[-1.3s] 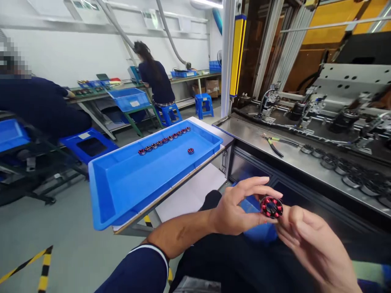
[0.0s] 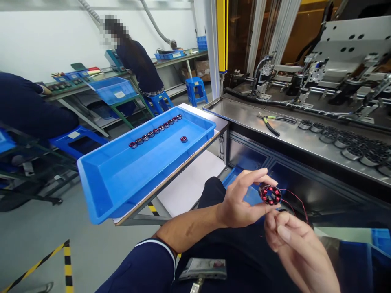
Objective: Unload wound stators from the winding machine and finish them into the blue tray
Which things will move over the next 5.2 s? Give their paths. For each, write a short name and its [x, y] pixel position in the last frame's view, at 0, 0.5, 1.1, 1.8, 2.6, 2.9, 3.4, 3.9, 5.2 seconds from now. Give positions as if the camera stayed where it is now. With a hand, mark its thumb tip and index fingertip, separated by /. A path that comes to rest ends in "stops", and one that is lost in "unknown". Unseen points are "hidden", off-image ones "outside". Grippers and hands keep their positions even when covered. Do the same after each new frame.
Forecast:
red-wound stator with metal rim: [270, 195] [271, 192] [278, 201] [283, 211] [275, 210] [277, 214] [274, 208] [281, 213] [278, 209]
left hand: [282, 209]/[269, 169] [281, 215]/[268, 164] [279, 218]/[278, 184] [292, 228]/[292, 198] [289, 223]/[285, 200] [291, 228]/[287, 203] [290, 231]/[286, 201] [295, 240]/[293, 207] [288, 230]/[287, 201]
right hand: [282, 226]/[279, 236] [277, 252]/[273, 250] [282, 222]/[289, 241] [294, 217]/[296, 225] [290, 211]/[291, 211] [292, 208]/[291, 215] [291, 220]/[293, 227] [304, 225]/[305, 233] [289, 228]/[292, 235]

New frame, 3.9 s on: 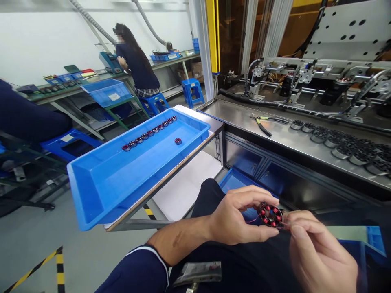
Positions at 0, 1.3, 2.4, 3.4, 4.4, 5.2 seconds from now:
red-wound stator with metal rim: [271, 216] [266, 211] [283, 220] [274, 210] [273, 218] [277, 211]
left hand: [283, 243]/[281, 209] [275, 233]/[275, 204] [301, 260]/[289, 211] [259, 213]/[271, 214] [270, 238]/[259, 200] [278, 230]/[271, 203]
right hand: [293, 228]/[294, 236] [277, 231]/[279, 239] [297, 233]/[293, 243] [288, 213]/[286, 219] [290, 217]/[288, 224] [292, 220]/[289, 223]

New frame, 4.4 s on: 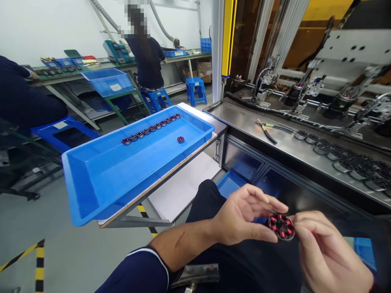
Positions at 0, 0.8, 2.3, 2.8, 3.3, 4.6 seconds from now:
red-wound stator with metal rim: [282, 226] [284, 219] [287, 228] [284, 220] [279, 212] [297, 226]
left hand: [281, 246]/[268, 208] [288, 239]/[278, 211] [279, 199]/[295, 243] [270, 195]/[292, 209] [290, 238]/[279, 200] [296, 244]/[283, 198]

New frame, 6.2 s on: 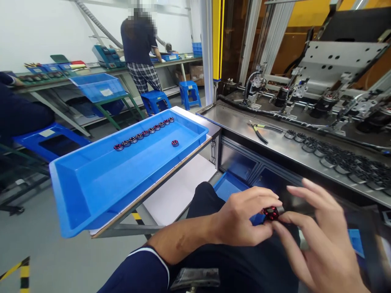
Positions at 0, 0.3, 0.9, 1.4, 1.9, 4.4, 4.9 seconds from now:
red-wound stator with metal rim: [272, 213] [266, 207] [269, 209] [268, 208] [252, 201] [236, 202] [240, 207]
green-handled cutting pliers: [258, 131] [258, 131] [258, 131] [258, 131] [258, 131] hidden [258, 227]
left hand: [276, 221]/[286, 208] [273, 221]/[275, 202] [279, 231]/[277, 202] [280, 230]/[274, 203] [261, 218]/[259, 197] [243, 207]/[242, 196] [247, 214]/[248, 205]
right hand: [284, 227]/[288, 222] [285, 226]/[292, 220] [289, 234]/[289, 229] [307, 229]/[300, 226] [292, 204]/[288, 207] unknown

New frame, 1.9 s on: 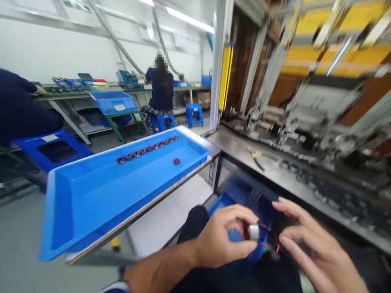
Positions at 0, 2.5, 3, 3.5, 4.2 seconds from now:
red-wound stator with metal rim: [251, 232] [236, 232] [239, 237] [244, 237] [248, 240]
green-handled cutting pliers: [256, 157] hidden [258, 263] hidden hidden
left hand: [260, 251]/[258, 227] [243, 237]/[242, 225] [247, 246]/[247, 236] [250, 247]/[252, 237] [254, 251]/[255, 239]

